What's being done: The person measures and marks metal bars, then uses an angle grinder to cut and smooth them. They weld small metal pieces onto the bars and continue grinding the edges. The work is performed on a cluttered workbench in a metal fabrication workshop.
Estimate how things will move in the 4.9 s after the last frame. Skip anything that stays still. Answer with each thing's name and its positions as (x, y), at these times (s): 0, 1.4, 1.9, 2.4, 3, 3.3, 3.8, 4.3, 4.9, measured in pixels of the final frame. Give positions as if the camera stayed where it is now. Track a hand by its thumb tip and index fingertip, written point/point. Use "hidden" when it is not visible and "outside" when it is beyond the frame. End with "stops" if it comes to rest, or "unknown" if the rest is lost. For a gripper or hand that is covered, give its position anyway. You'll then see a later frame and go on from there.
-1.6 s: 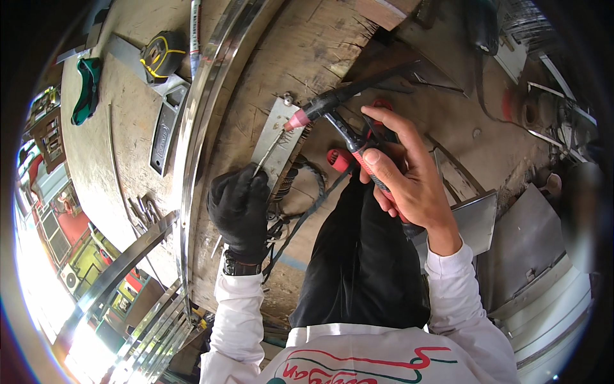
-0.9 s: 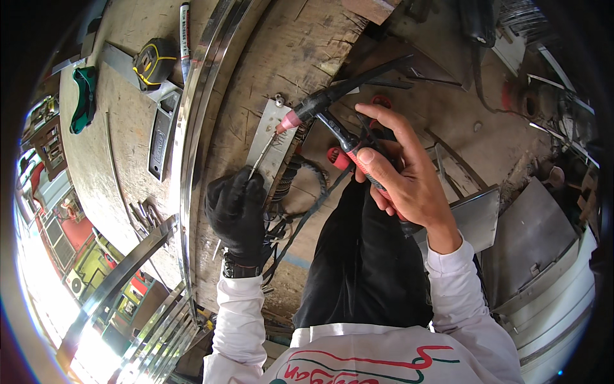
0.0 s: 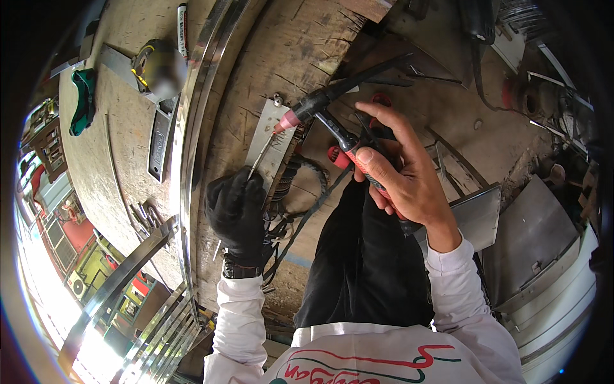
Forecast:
TIG welding torch with red handle: (348, 144) hidden outside hidden hidden hidden hidden hidden hidden
narrow flat steel bar: (250, 175) hidden hidden outside outside outside hidden hidden outside
left hand: (255, 182)/(247, 171) (192, 243)/(189, 230) (80, 238)/(83, 185) unknown

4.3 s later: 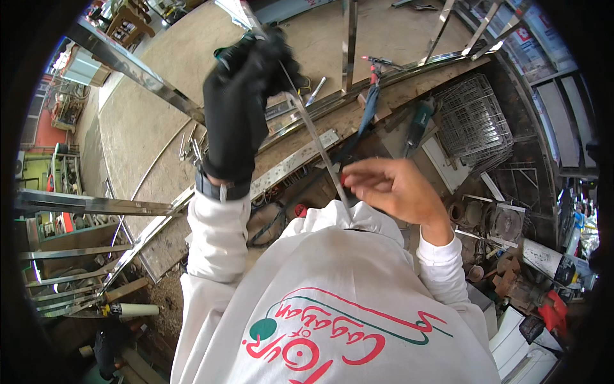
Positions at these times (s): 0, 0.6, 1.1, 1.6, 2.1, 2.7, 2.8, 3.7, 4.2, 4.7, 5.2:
narrow flat steel bar: (305, 117) (291, 156) (286, 167) (279, 178) (272, 166) (295, 84) (328, 100) (363, 122) (364, 121) stops
left hand: (259, 54)/(276, 45) (251, 57)/(254, 64) (249, 67)/(250, 74) (244, 86)/(244, 96) (236, 80)/(237, 95) (300, 109)/(308, 80) (329, 132)/(325, 95) (368, 156)/(358, 118) (365, 154)/(360, 119) (357, 149)/(355, 115) (358, 147)/(354, 111)
right hand: (357, 193)/(345, 177) (330, 227)/(314, 226) (318, 242)/(310, 237) (316, 248)/(309, 245) (302, 241)/(295, 232) (340, 98)/(335, 78) (339, 103)/(334, 78) (370, 120)/(365, 101) stops

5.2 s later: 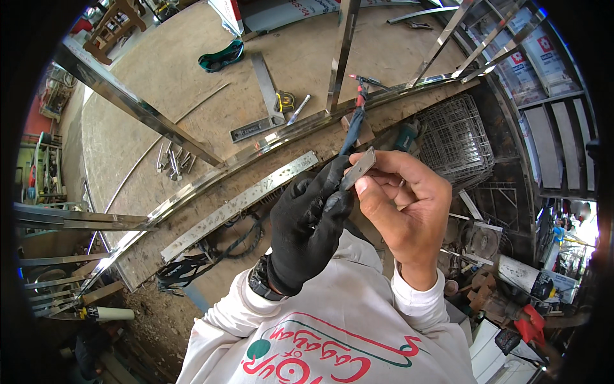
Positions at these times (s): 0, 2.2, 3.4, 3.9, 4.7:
narrow flat steel bar: (355, 173) (288, 165) (270, 191) (271, 187) (254, 174)
left hand: (342, 200)/(340, 161) (295, 182)/(293, 172) (287, 165)/(286, 160) (284, 165)/(284, 161) (374, 137)/(376, 132)
right hand: (359, 184)/(358, 157) (308, 153)/(308, 154) (370, 82)/(370, 80) (368, 128)/(365, 122) (385, 139)/(382, 137)

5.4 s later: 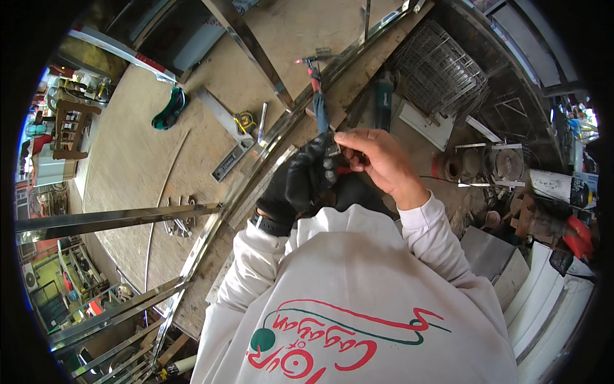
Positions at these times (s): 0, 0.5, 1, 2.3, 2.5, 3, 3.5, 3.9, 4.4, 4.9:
small steel piece: (334, 150) (324, 152) (321, 159) (299, 177) (303, 181) (312, 183) (320, 199) (296, 175) (306, 176) (301, 227)
left hand: (324, 161)/(332, 155) (326, 166)/(323, 143) (309, 155)/(314, 143) (288, 173)/(296, 166) (289, 175)/(300, 174) (320, 203)/(310, 173) (327, 218)/(307, 182) (303, 198)/(304, 169) (279, 190)/(289, 166) (320, 240)/(307, 206)
right hand: (339, 136)/(340, 148) (328, 162)/(324, 146) (326, 165)/(320, 151) (311, 191)/(305, 175) (316, 197)/(311, 180) (338, 199)/(332, 183) (333, 214)/(329, 197) (319, 190)/(317, 179) (313, 190)/(304, 177) (321, 214)/(315, 199)

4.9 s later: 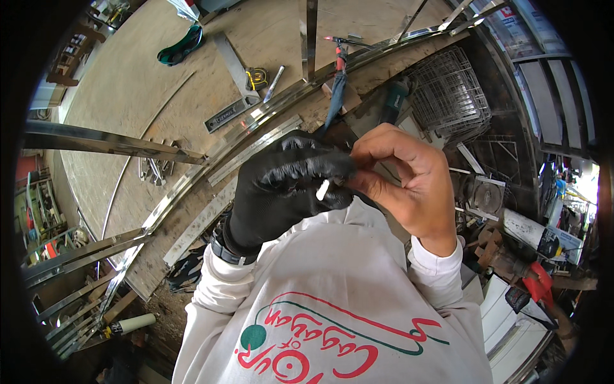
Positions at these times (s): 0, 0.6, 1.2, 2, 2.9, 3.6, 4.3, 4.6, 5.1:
small steel piece: (326, 188) (326, 209) (325, 201) (312, 198) (331, 232) (335, 240) (338, 252) (340, 261) (349, 247)
left hand: (340, 207)/(339, 167) (338, 222)/(344, 187) (332, 223)/(342, 186) (329, 220)/(329, 187) (313, 269)/(321, 249) (317, 276)/(311, 237) (325, 285)/(317, 251) (326, 295)/(320, 265) (335, 268)/(341, 248)
right hand: (352, 179)/(354, 161) (348, 204)/(351, 175) (340, 200)/(350, 176) (329, 200)/(343, 178) (329, 237)/(345, 214) (332, 260)/(348, 228) (337, 265)/(350, 241) (341, 267)/(350, 243) (344, 255)/(358, 228)

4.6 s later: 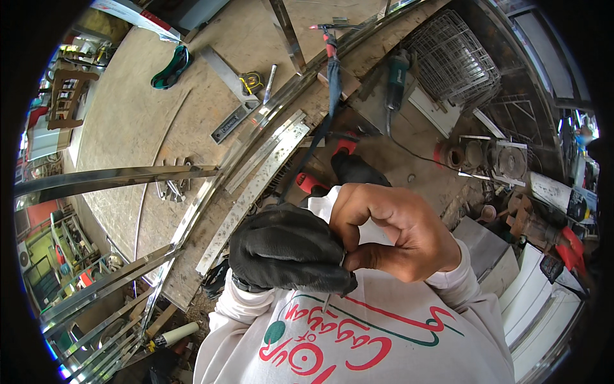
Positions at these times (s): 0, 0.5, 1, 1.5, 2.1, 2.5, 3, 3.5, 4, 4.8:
small steel piece: (342, 259) (347, 245) (327, 163) (343, 189) (345, 194) (352, 212) (357, 221) (362, 216) stops
left hand: (336, 292)/(321, 265) (334, 268)/(337, 247) (331, 188)/(325, 155) (345, 216)/(335, 185) (347, 221)/(340, 195) (350, 233)/(348, 212) (358, 236)/(356, 230) (360, 228)/(359, 223) (361, 236)/(358, 221) (362, 228)/(362, 216)
right hand: (343, 265)/(345, 242) (344, 253)/(353, 224) (347, 192)/(350, 175) (352, 196)/(346, 182) (354, 196)/(349, 189) (354, 212)/(353, 210) (361, 224)/(360, 222) (365, 221)/(362, 218) (363, 223)/(362, 223) (368, 217)/(364, 218)

